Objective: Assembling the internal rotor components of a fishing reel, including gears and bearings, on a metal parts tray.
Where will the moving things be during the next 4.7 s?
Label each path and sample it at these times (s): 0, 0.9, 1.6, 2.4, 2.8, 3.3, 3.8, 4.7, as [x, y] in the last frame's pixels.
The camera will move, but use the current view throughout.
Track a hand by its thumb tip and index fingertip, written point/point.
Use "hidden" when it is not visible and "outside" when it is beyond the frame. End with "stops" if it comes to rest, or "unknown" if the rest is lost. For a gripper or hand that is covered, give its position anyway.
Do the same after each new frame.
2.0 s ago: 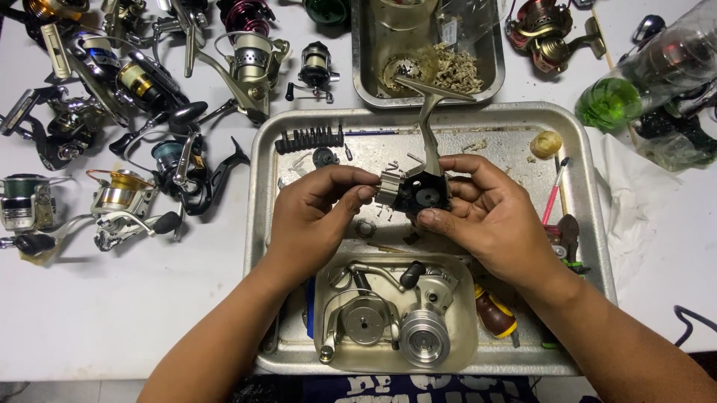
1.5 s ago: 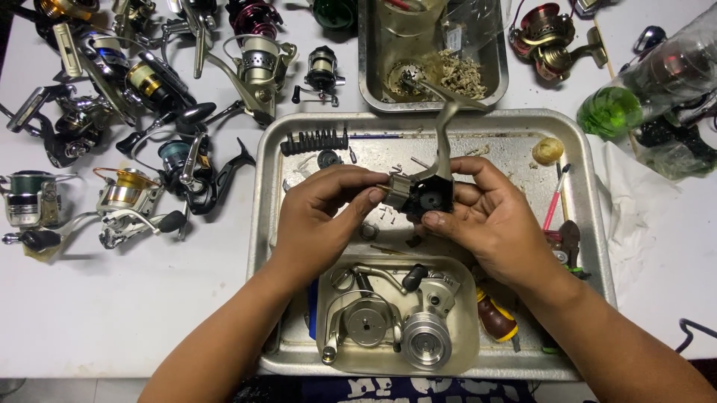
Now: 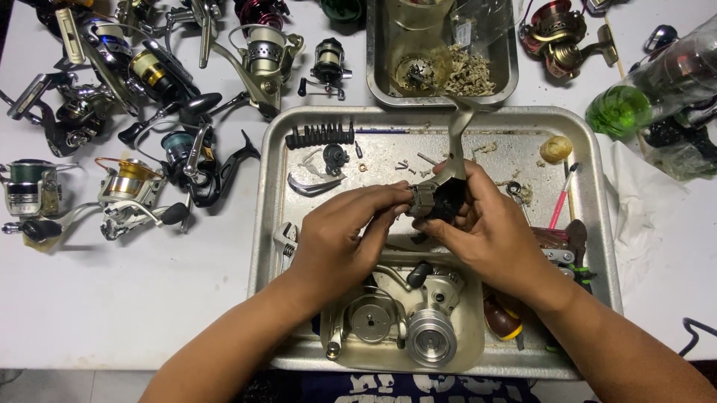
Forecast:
silver fishing reel body with foot stem: [444, 193] [443, 195] [445, 196] [458, 211] [462, 210] [463, 211] [463, 211] [452, 214]
left hand: [398, 215]/[407, 196] [402, 220]/[407, 200] [399, 213]/[405, 196] [409, 232]/[414, 217] [413, 237]/[421, 216] [412, 237]/[422, 216] [408, 211]/[414, 199] [408, 203]/[409, 207]
right hand: [422, 226]/[430, 178] [422, 228]/[434, 179] [422, 229]/[435, 179] [435, 241]/[445, 197] [439, 238]/[448, 192] [439, 241]/[452, 194] [428, 246]/[446, 185] [427, 239]/[441, 181]

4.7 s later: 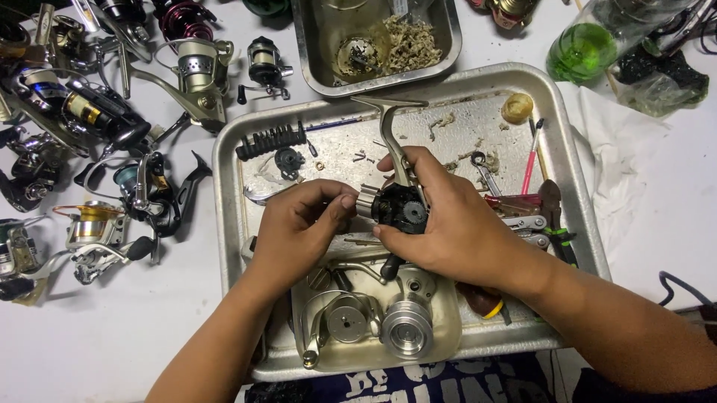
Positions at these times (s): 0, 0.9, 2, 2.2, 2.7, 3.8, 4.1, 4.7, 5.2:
left hand: [351, 200]/[357, 203] [354, 204]/[356, 194] [354, 209]/[356, 200] [354, 209]/[356, 200] [351, 208]/[354, 199] [345, 221]/[348, 206] [344, 225]/[347, 209] [353, 237]/[350, 215] [360, 245]/[357, 225]
right hand: [374, 234]/[381, 171] [377, 229]/[381, 168] [377, 239]/[383, 171] [378, 239]/[384, 169] [380, 231]/[384, 164] [387, 236]/[381, 169] stops

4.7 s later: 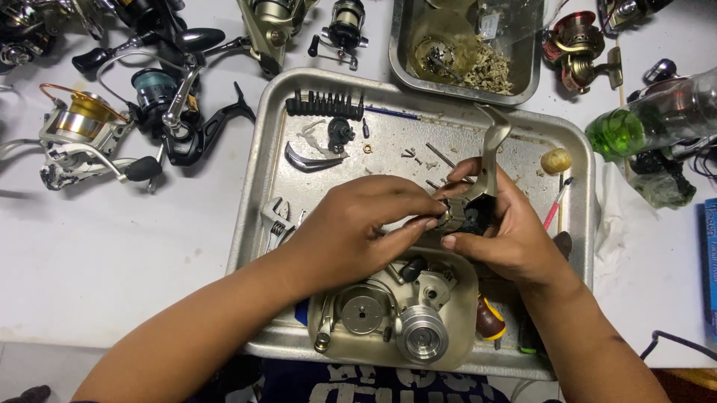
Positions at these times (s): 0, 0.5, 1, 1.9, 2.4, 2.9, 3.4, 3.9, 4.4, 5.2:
silver fishing reel body with foot stem: [470, 207] [475, 209] [495, 204] [505, 219] [450, 207] [438, 218] [435, 219] [431, 217] stops
left hand: [428, 231]/[440, 210] [428, 241]/[441, 221] [451, 237]/[472, 216] [470, 253]/[517, 205] [430, 242]/[463, 201] [427, 254]/[444, 210] [425, 253]/[443, 210] [421, 250]/[441, 204] [421, 251]/[440, 205] [415, 250]/[438, 206]
right hand: [443, 242]/[452, 180] [442, 243]/[457, 180] [456, 245]/[468, 190] [496, 262]/[472, 157] [502, 230]/[515, 176] [453, 241]/[454, 225] [449, 239]/[452, 225] [447, 237]/[451, 222] [448, 237]/[450, 225] [439, 239]/[441, 216]

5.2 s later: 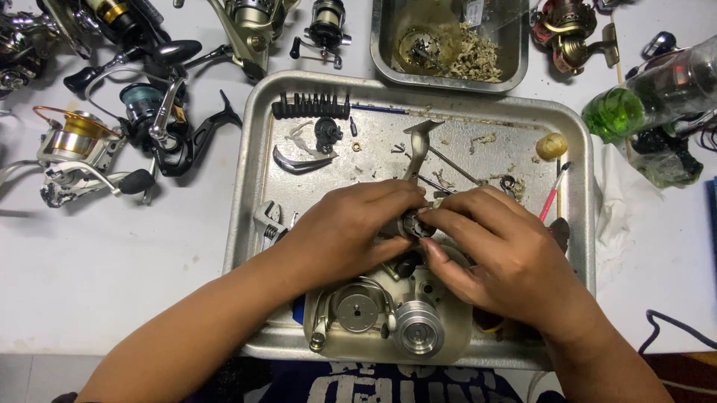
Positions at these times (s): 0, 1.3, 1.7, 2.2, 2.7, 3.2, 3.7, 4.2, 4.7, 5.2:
left hand: [405, 249]/[424, 203] [408, 251]/[423, 200] [403, 238]/[414, 194] [402, 237]/[414, 198] [401, 232]/[412, 196] stops

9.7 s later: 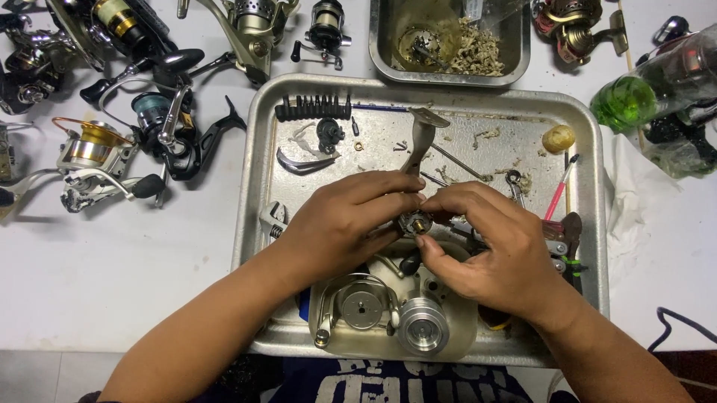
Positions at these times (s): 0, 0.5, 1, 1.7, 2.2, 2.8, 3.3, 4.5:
silver fishing reel body with foot stem: [414, 214] [415, 213] [415, 213] [413, 210] [370, 159] [371, 164] [370, 162] [314, 130]
left hand: [399, 230]/[419, 201] [398, 227]/[418, 201] [400, 229]/[418, 202] [396, 230]/[417, 199] [366, 196]/[379, 150] [368, 198]/[384, 153] [375, 200]/[386, 156] [299, 143]/[330, 127]
right hand: [424, 232]/[426, 209] [423, 233]/[427, 208] [418, 232]/[427, 212] [416, 237]/[424, 207] [447, 199]/[457, 174] [485, 163]/[465, 168] [476, 166]/[468, 147] [409, 153]/[398, 143]

